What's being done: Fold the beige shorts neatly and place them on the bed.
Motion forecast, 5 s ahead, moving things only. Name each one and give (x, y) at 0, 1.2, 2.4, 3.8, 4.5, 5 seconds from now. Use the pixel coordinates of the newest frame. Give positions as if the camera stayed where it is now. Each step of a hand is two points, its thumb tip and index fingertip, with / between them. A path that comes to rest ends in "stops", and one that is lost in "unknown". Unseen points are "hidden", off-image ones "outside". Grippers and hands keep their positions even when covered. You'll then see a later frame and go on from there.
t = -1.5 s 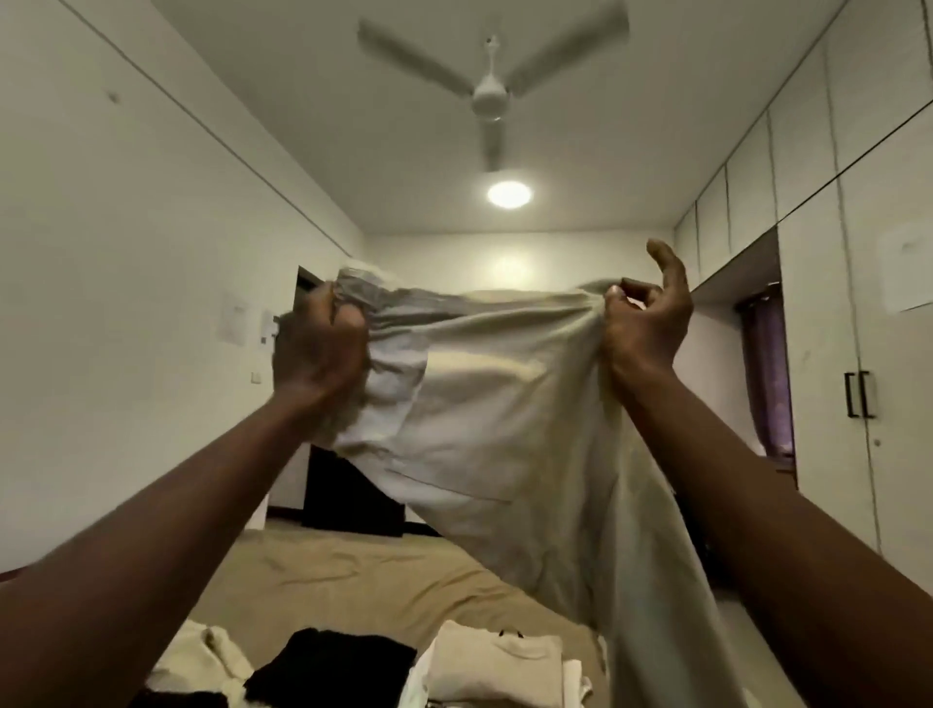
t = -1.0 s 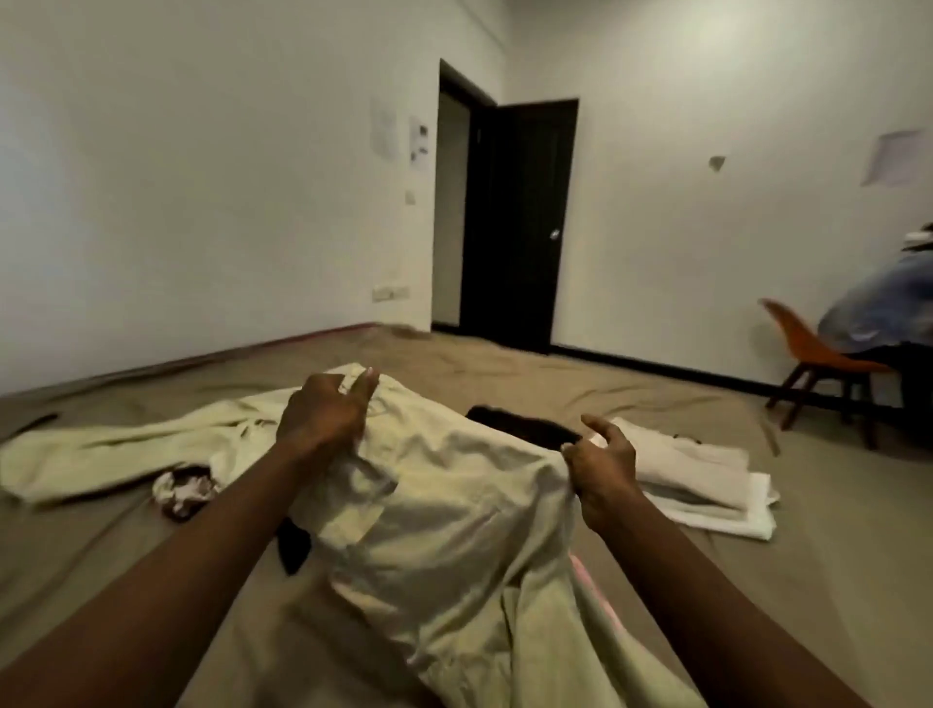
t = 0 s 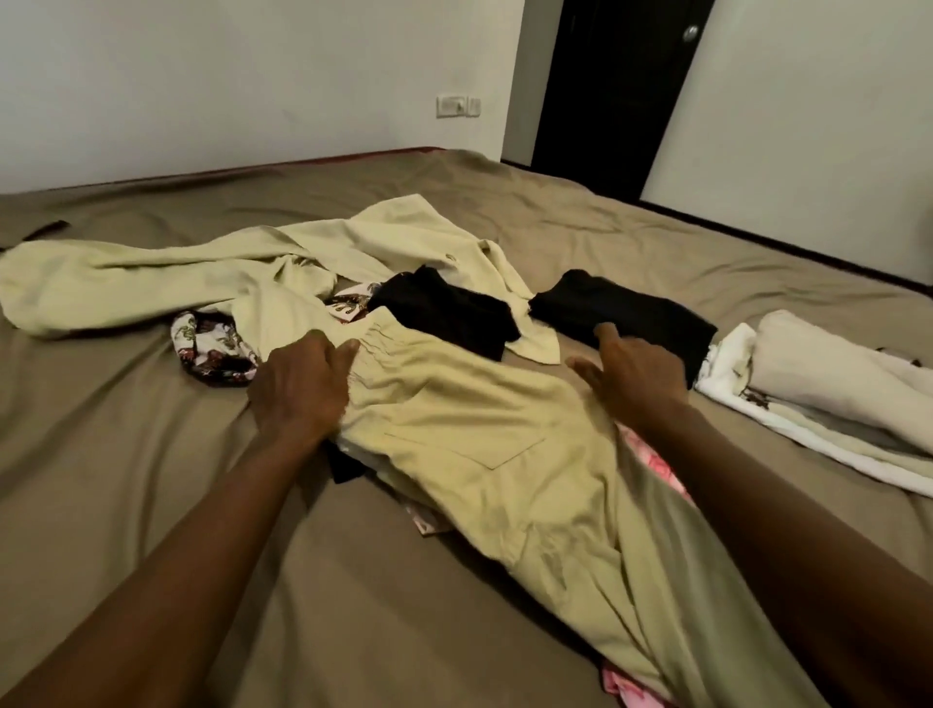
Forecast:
beige cargo pants: (525, 489) (645, 574) (719, 581) (832, 624) (802, 580) (832, 602)
left hand: (350, 337)/(325, 360) (642, 700)/(669, 671) (748, 647)/(725, 605) outside outside outside
right hand: (575, 353)/(606, 332) outside outside outside outside outside

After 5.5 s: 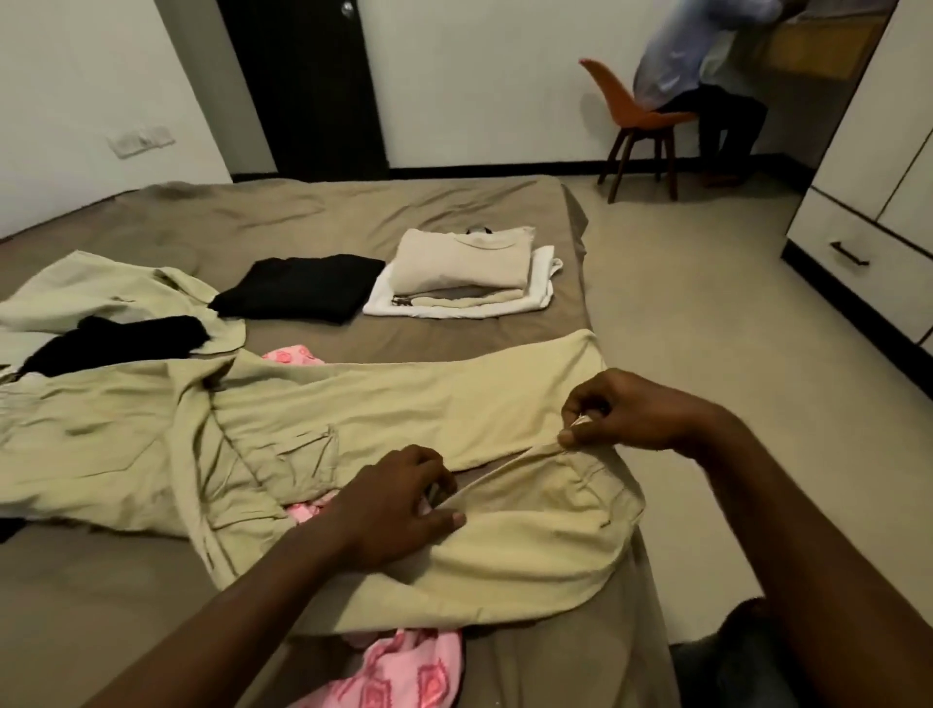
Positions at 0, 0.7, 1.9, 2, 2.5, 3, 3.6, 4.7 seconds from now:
beige cargo pants: (292, 453) (286, 427) (224, 448) (239, 455) (221, 436) (230, 426) (228, 428) (250, 409)
left hand: (464, 517)/(447, 500) (391, 344)/(377, 336) (122, 426)/(108, 407) (70, 421)/(23, 411) outside (17, 352)/(20, 383) outside (237, 484)/(251, 426)
right hand: (562, 441)/(574, 437) (451, 463)/(458, 444) (192, 399)/(240, 391) (202, 412)/(233, 403) (192, 318)/(226, 369) (215, 311)/(227, 337) (246, 286)/(290, 322) (263, 330)/(271, 315)

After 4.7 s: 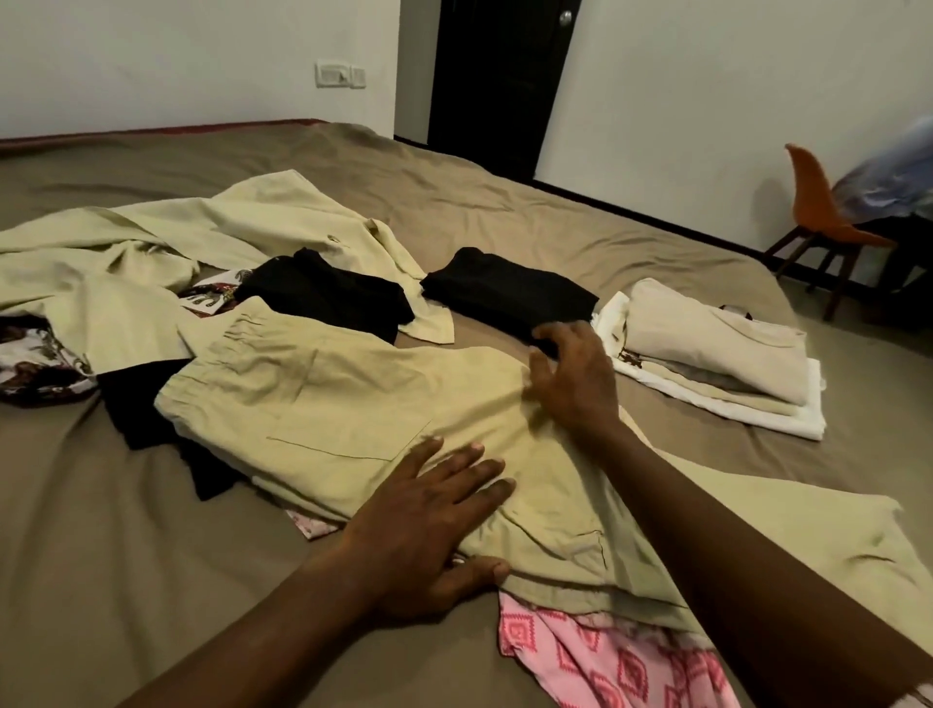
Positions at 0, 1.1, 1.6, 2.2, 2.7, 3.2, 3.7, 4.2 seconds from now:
beige cargo pants: (503, 445) (553, 481) (545, 470) (623, 502) (621, 501) (658, 515) (741, 565) (685, 495)
left hand: (505, 556)/(509, 473) (510, 488)/(497, 443) (633, 589)/(611, 513) (896, 525)/(882, 536) (809, 494)/(789, 486) (911, 538)/(886, 519) (919, 509)/(882, 508) (931, 513)/(880, 505)
right hand: (529, 351)/(535, 335) (599, 502)/(625, 448) (892, 529)/(905, 478) outside outside outside outside outside/(900, 577)

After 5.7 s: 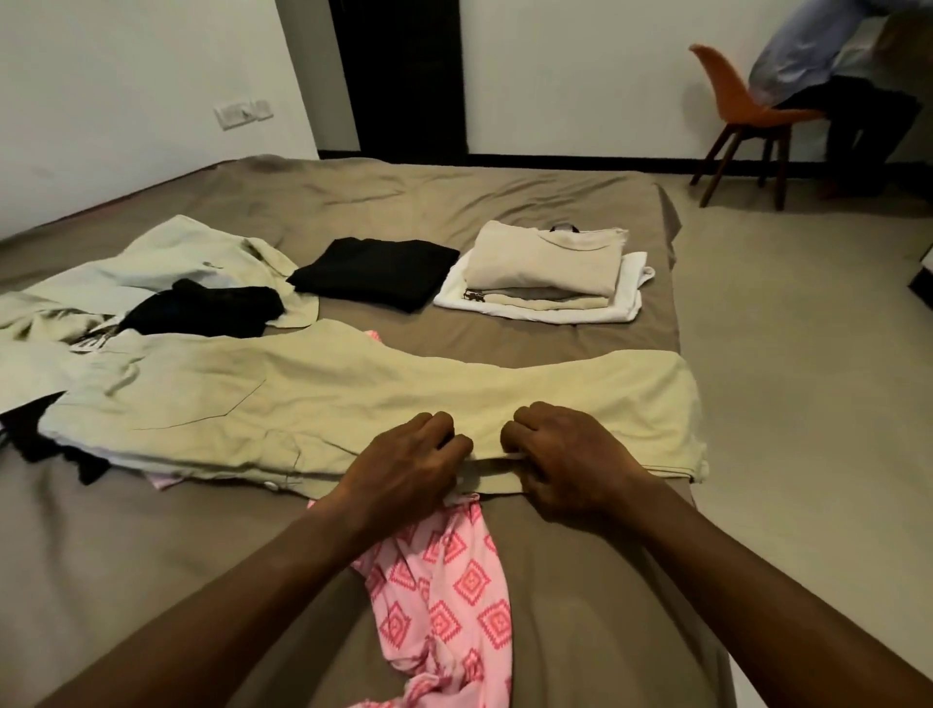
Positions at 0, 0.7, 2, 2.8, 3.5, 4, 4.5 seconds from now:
beige cargo pants: (372, 406) (396, 427) (406, 407) (386, 413) (269, 404) (234, 399) (242, 390)
left hand: (448, 479)/(457, 457) (440, 362)/(428, 365) (645, 360)/(628, 336) (533, 448)/(521, 425) (401, 384)/(334, 324) (309, 416)/(310, 348) (247, 387)/(265, 370)
right hand: (525, 470)/(520, 455) (438, 507)/(447, 423) (688, 429)/(671, 472) (714, 428)/(705, 441) (388, 340)/(372, 325) (374, 352)/(377, 332) (360, 382)/(377, 389)

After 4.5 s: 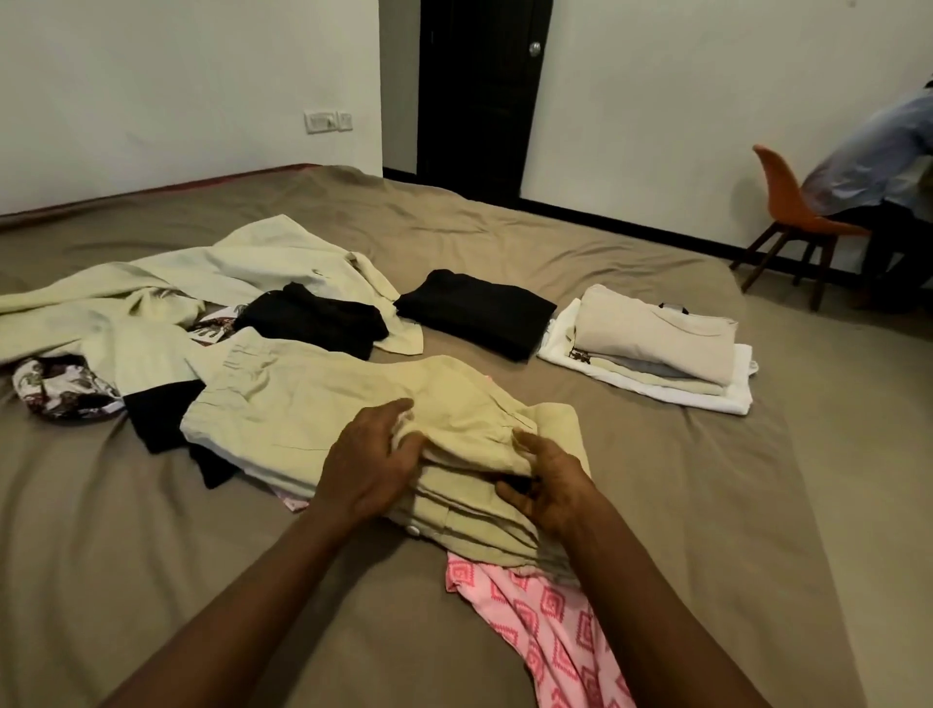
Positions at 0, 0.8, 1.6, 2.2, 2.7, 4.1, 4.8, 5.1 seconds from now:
beige cargo pants: (394, 423) (395, 428) (375, 424) (278, 385) (288, 402) (249, 349) (473, 543) (474, 544)
left hand: (423, 428)/(416, 406) (415, 469)/(402, 412) (413, 543)/(434, 445) (332, 428)/(345, 435) (266, 416)/(266, 427) (244, 307)/(140, 226) (543, 537)/(521, 479) (416, 433)/(384, 400)
right hand: (507, 436)/(513, 443) (490, 452)/(511, 419) (565, 426)/(572, 431) (249, 285)/(261, 279) (329, 404)/(348, 379) (356, 278)/(317, 305) (561, 523)/(591, 499) (576, 541)/(603, 485)

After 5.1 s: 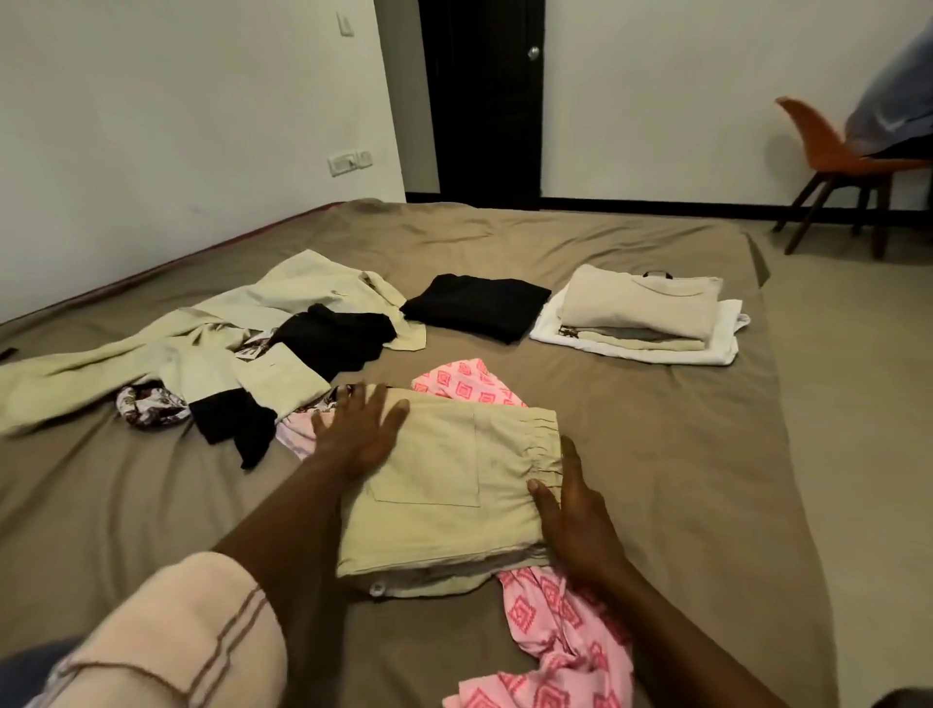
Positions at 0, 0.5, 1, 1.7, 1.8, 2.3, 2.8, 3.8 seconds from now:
beige cargo pants: (452, 489) (438, 481) (428, 474) (431, 486) (421, 439) (438, 280) (460, 289) (406, 299)
pale pink floral shorts: (299, 434) (299, 434) (299, 434) (299, 434) (299, 434) (299, 434) (299, 434) (262, 443)
left hand: (402, 405)/(380, 384) (354, 401)/(355, 426) (352, 377)/(350, 391) (411, 475)/(415, 454) (408, 425)/(415, 405) (400, 288)/(411, 289) (460, 319)/(452, 319) (260, 397)/(266, 383)
right hand: (533, 478)/(559, 430) (521, 459)/(532, 453) (419, 589)/(392, 538) (542, 495)/(549, 468) (547, 445)/(553, 430) (512, 261)/(515, 270) (503, 297)/(516, 302) (300, 405)/(303, 395)

